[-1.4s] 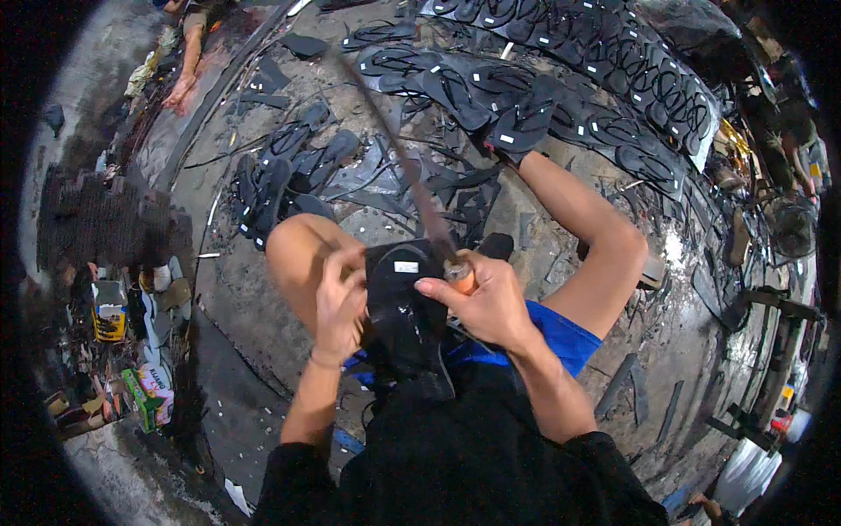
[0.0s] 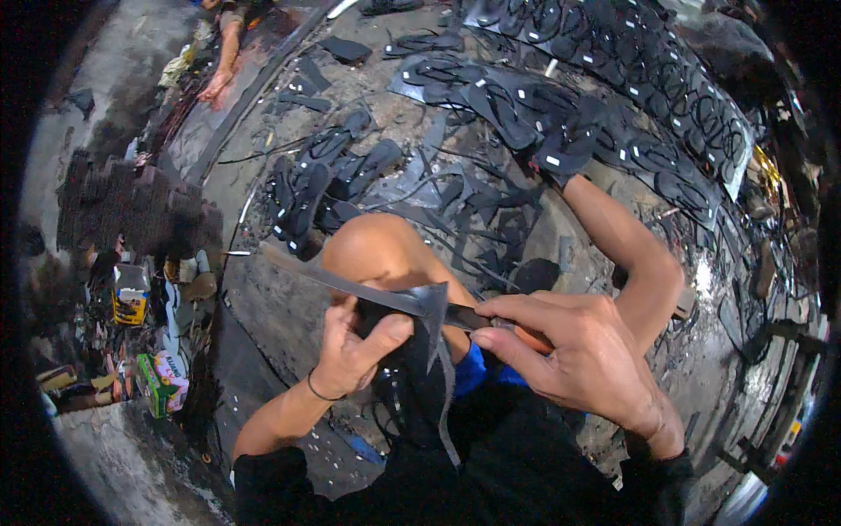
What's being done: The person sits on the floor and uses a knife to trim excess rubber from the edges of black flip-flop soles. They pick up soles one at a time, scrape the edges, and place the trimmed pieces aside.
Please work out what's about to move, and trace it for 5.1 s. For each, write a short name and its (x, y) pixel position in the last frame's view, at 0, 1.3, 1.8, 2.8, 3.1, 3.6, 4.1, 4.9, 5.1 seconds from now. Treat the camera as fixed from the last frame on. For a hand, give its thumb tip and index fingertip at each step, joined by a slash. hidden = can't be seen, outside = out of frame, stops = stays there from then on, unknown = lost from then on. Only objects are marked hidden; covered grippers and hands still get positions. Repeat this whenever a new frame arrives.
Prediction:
long knife with orange handle: (407, 302) (544, 286) (506, 322) (459, 346) (430, 316) (558, 202) (650, 286) (664, 316) (670, 329)
black flip-flop: (414, 368) (435, 233) (436, 300) (405, 318) (404, 323) (311, 268) hidden hidden hidden
black flip-flop: (569, 142) (569, 142) (569, 142) (569, 142) (569, 142) (579, 135) (587, 130) (559, 234) (494, 286)
left hand: (413, 324)/(410, 291) (465, 238)/(475, 226) (468, 331)/(482, 318) (407, 351)/(435, 350) (398, 361)/(430, 366) (329, 308)/(355, 269) (562, 148)/(538, 117) (512, 185)/(504, 168) (394, 186)/(418, 188)
right hand: (493, 339)/(496, 309) (576, 360)/(591, 335) (549, 384)/(561, 362) (512, 397)/(509, 369) (474, 359)/(476, 332) (568, 257)/(555, 253) (634, 308)/(625, 311) (624, 381)/(626, 368) (653, 375)/(654, 354)

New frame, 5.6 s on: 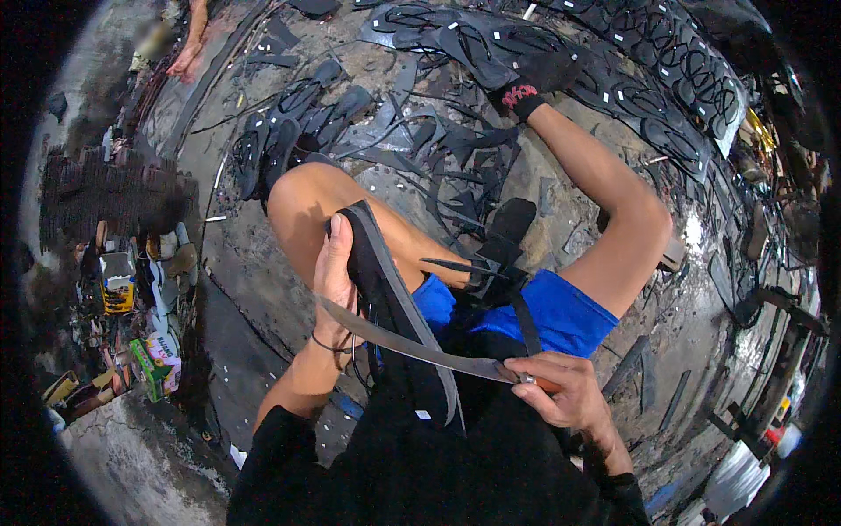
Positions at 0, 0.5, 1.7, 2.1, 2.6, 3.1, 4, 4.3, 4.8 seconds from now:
long knife with orange handle: (440, 358) (383, 275) (408, 276) (459, 263) (502, 251) (453, 285) (419, 315) (369, 228) (436, 153)
black flip-flop: (401, 322) (413, 314) (366, 287) (319, 153) (437, 168) (416, 240) (367, 256) (364, 256) (355, 291)
left hand: (323, 219)/(358, 222) (347, 224)/(379, 232) (390, 290)/(378, 235) (262, 181)/(287, 160) (433, 185)/(449, 170) (427, 283)/(440, 266) (369, 295)/(406, 304) (377, 300)/(416, 314) (338, 207)/(343, 197)
right hand: (513, 392)/(511, 363) (458, 324)/(465, 293) (507, 322)/(505, 283) (558, 215)/(545, 187) (533, 335)/(548, 309) (509, 348)/(518, 319) (481, 368)/(485, 337) (432, 269)/(437, 242) (473, 272)/(477, 232)

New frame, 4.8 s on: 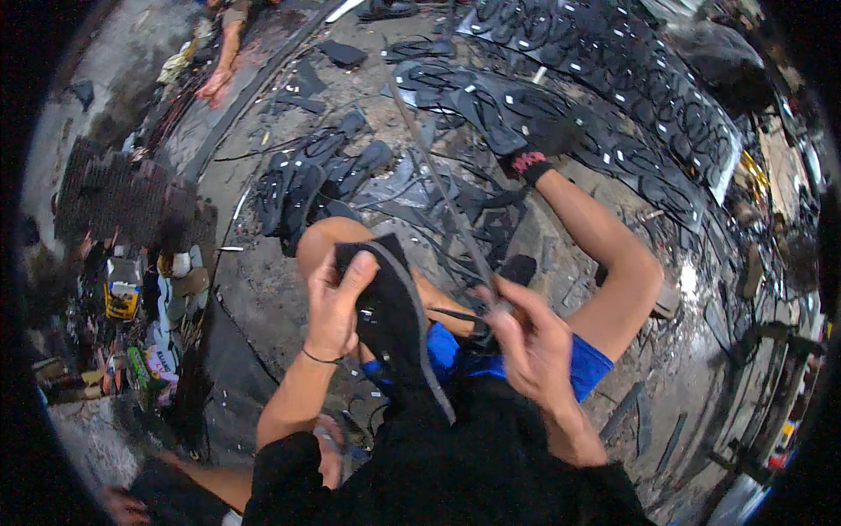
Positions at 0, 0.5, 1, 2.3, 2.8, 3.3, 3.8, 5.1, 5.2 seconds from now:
long knife with orange handle: (457, 217) (413, 321) (393, 277) (449, 296) (715, 314) hidden hidden (415, 307) (443, 313)
black flip-flop: (394, 329) (394, 368) (406, 374) (393, 302) (237, 247) stops
black flip-flop: (489, 118) (489, 118) (489, 118) (489, 118) (487, 115) (485, 112) (476, 149) (400, 364) (401, 362)
left hand: (369, 257)/(373, 248) (367, 296)/(364, 274) (414, 313)/(411, 281) (446, 350)/(447, 316) (365, 220)/(385, 192) (476, 158)/(495, 135) (475, 76)/(457, 71) (398, 316)/(409, 301) (397, 312)/(407, 298)
right hand: (484, 321)/(489, 287) (483, 368)/(491, 342) (479, 304)/(474, 283) (489, 351)/(499, 331) (703, 330)/(682, 326) (619, 360)/(616, 359) (627, 352)/(628, 345) (499, 356)/(496, 322) (494, 349)/(491, 316)

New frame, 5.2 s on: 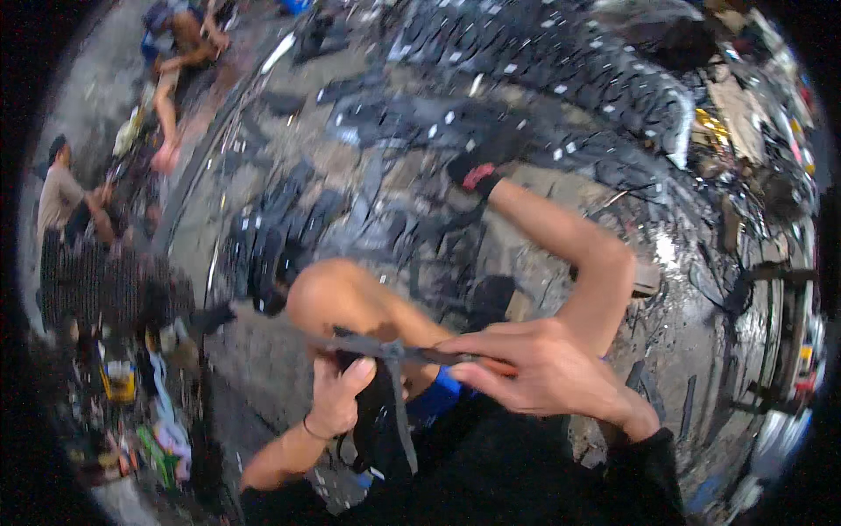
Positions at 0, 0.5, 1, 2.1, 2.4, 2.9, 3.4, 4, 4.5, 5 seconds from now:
long knife with orange handle: (407, 354) (514, 208) (515, 228) (464, 400) (415, 369) (376, 328) (389, 241) (401, 353) (361, 332) (503, 288)
black flip-flop: (378, 408) (318, 181) (398, 272) (373, 333) (378, 337) (371, 340) (411, 369) (376, 387) (401, 393) (399, 253)
left hand: (366, 359)/(376, 341) (345, 292)/(335, 266) (428, 275)/(440, 257) (381, 359)/(407, 355) (378, 366)/(408, 365) (374, 366)/(407, 379) (393, 341)/(386, 313) (327, 330)/(335, 322) (387, 352)/(383, 339) (425, 279)/(421, 263)
right hand: (465, 377)/(455, 346) (504, 293)/(496, 289) (536, 321)/(550, 292) (510, 433)/(514, 411) (464, 403)/(468, 380) (436, 363)/(441, 341) (423, 327)/(434, 308) (475, 391)/(476, 365) (434, 347)/(430, 323) (538, 349)/(546, 330)

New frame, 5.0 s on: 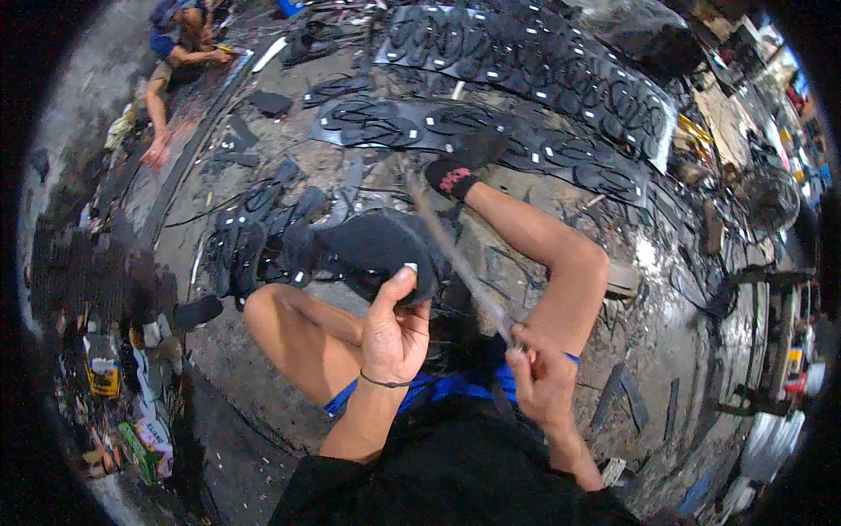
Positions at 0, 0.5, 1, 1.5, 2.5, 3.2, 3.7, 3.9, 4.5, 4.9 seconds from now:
long knife with orange handle: (476, 289) (453, 334) (415, 341) (638, 236) (496, 207) (504, 140) (514, 141) (531, 145) (375, 335) (363, 343)
black flip-flop: (374, 252) (372, 311) (369, 351) (215, 248) hidden hidden hidden hidden hidden hidden
black flip-flop: (338, 89) (338, 89) (338, 89) (338, 89) (346, 45) (345, 251) stops
black flip-flop: (269, 101) (269, 101) (269, 101) (269, 101) (269, 101) (269, 101) (271, 91) (277, 84) (320, 344) (341, 377)
left hand: (397, 277)/(394, 262) (409, 336)/(414, 320) (413, 407)/(402, 366) (394, 181)/(389, 171) (319, 51)/(301, 50) (289, 148)/(282, 139) (273, 105)/(268, 98) (254, 82)/(241, 79) (265, 289)/(269, 279) (311, 326)/(309, 308)
right hand: (510, 351)/(518, 332) (498, 384)/(507, 364) (442, 350)/(441, 340) (628, 277)/(598, 284) (500, 250)/(499, 245) (529, 174)/(529, 159) (529, 177)/(535, 162) (553, 180)/(559, 174) (443, 380)/(438, 353) (437, 385)/(436, 358)

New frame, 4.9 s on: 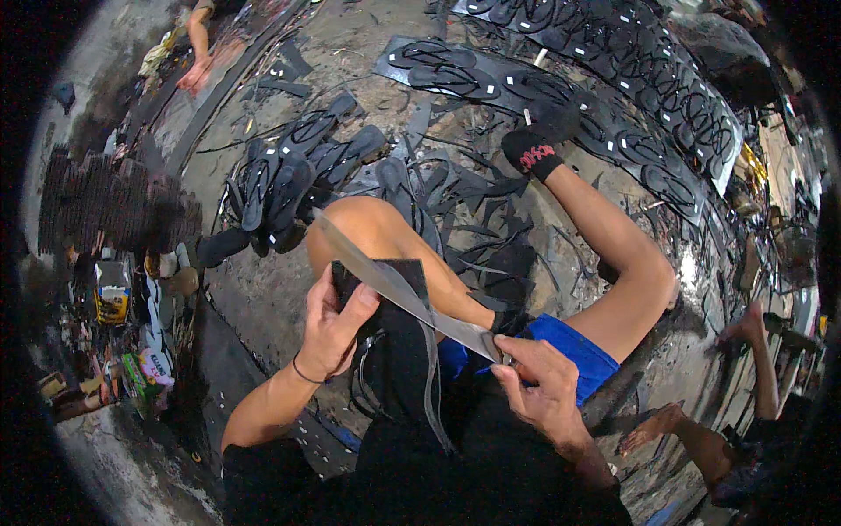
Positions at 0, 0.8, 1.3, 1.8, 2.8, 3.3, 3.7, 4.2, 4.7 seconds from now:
long knife with orange handle: (423, 312) (603, 184) (519, 302) (482, 302) (422, 335) (373, 233) (437, 240) (430, 340) (422, 328)
black flip-flop: (394, 348) (330, 226) (435, 219) (429, 295) (393, 320) (388, 330) (422, 345) (386, 370) (413, 370)
left hand: (371, 288)/(368, 265) (275, 236)/(296, 202) (468, 241)/(479, 228) (466, 351)/(462, 312) (390, 357)/(415, 361) (399, 372)/(404, 358) (399, 290)/(393, 258) (345, 294)/(362, 277) (402, 328)/(397, 292)
right hand: (494, 369)/(501, 341) (611, 243)/(596, 213) (544, 368)/(556, 348) (523, 362)/(533, 343) (474, 377)/(479, 355) (422, 292)/(433, 268) (451, 301)/(465, 274) (493, 382)/(502, 357) (524, 378)/(532, 341)

